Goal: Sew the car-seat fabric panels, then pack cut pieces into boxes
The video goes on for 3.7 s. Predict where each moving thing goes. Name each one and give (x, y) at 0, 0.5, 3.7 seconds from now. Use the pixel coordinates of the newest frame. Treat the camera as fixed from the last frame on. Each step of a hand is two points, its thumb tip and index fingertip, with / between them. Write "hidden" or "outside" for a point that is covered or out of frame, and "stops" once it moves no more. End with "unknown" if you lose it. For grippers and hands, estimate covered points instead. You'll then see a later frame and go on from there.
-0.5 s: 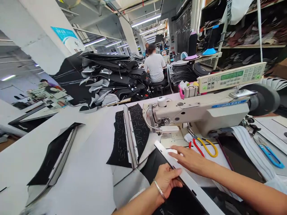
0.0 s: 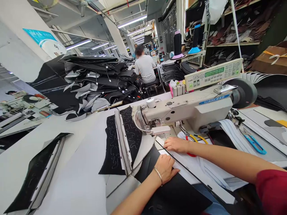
long white plastic strip: (194, 169) (179, 179) hidden
plain black fabric panel: (173, 188) (158, 182) (167, 174)
left hand: (179, 171)/(173, 165) (151, 148)/(146, 157) (145, 148)/(150, 148)
right hand: (168, 150)/(171, 152) (165, 158)/(165, 157) (155, 152)/(156, 156)

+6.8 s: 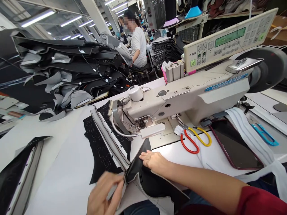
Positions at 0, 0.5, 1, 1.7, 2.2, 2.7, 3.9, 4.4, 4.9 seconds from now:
plain black fabric panel: (152, 176) (154, 184) (155, 186) (154, 181) (155, 183) (156, 184) (149, 188) (149, 189) (150, 177)
quilted black panel with grey and white trim: (108, 143) (107, 138) (103, 143) (99, 152) (97, 155) (96, 158) (99, 153) (98, 154) (95, 152)
left hand: (122, 178)/(124, 172) (116, 173)/(126, 154) (129, 159)/(138, 153) (138, 156)/(144, 155) (142, 153)/(147, 147) (145, 154)/(149, 148) (141, 156)/(146, 149) (143, 155)/(148, 148) (143, 145)/(147, 144)
right hand: (145, 164)/(142, 165) (145, 164)/(142, 165) (144, 162)/(143, 164) (144, 156)/(142, 156) (149, 160)/(149, 162) (150, 162)/(151, 165) (147, 169)/(145, 163) (147, 172)/(145, 167) (145, 157)/(146, 155)

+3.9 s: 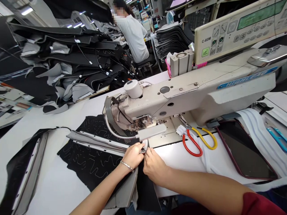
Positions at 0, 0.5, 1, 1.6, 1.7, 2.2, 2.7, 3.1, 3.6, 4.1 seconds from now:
plain black fabric panel: (147, 188) (148, 189) (149, 177) (146, 175) stops
quilted black panel with grey and white trim: (96, 150) (96, 152) (93, 149) (95, 144) (97, 143) stops
left hand: (140, 155)/(146, 147) (142, 154)/(148, 147) (143, 144)/(147, 143) (142, 147)/(145, 139) (142, 148)/(145, 140) (143, 147)/(146, 141) stops
right hand: (146, 168)/(145, 161) (146, 171)/(144, 166) (145, 155)/(146, 154) (143, 167)/(142, 160) stops

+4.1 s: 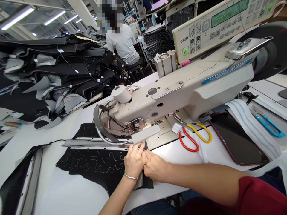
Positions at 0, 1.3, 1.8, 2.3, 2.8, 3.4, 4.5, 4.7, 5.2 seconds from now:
plain black fabric panel: (147, 179) (147, 179) (147, 180) (148, 180) (148, 180) (147, 181) (145, 177) (144, 177) (143, 175)

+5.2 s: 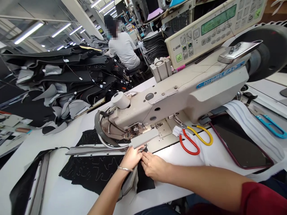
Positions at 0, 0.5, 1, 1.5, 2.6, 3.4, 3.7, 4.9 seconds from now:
plain black fabric panel: (145, 179) (147, 175) (148, 170) (148, 169) (147, 169) (147, 169) (147, 169) (143, 168)
left hand: (139, 154)/(145, 146) (140, 150)/(145, 144) (140, 147)/(143, 145) (141, 147)/(144, 143) (142, 146)/(144, 145) (143, 147)/(146, 141) (142, 146)/(145, 143) (141, 151)/(145, 145)
right hand: (145, 168)/(141, 160) (145, 164)/(141, 157) (144, 161)/(140, 155) (144, 162)/(140, 155) (146, 166)/(142, 161) (146, 165)/(142, 161) (147, 166)/(144, 161) (147, 175)/(144, 165)

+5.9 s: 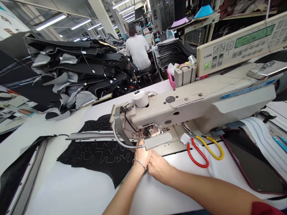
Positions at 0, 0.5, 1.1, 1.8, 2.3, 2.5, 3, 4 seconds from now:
plain black fabric panel: (148, 164) hidden hidden (149, 154) hidden hidden hidden hidden
quilted black panel with grey and white trim: (100, 148) (91, 147) (96, 149) (102, 148) (97, 152) (94, 150) (91, 146) (97, 142)
left hand: (148, 146)/(149, 144) (145, 146)/(148, 144) (147, 147)/(149, 147) (141, 159)/(146, 157) (146, 158)/(151, 156) (146, 153)/(150, 149) (142, 151)/(147, 145) (144, 153)/(149, 149)
right hand: (148, 166)/(144, 160) (143, 164)/(139, 156) (149, 168)/(144, 158) (148, 176)/(146, 166) (147, 181)/(144, 170) (146, 172)/(143, 164) (146, 163)/(144, 155) (146, 172)/(143, 160)

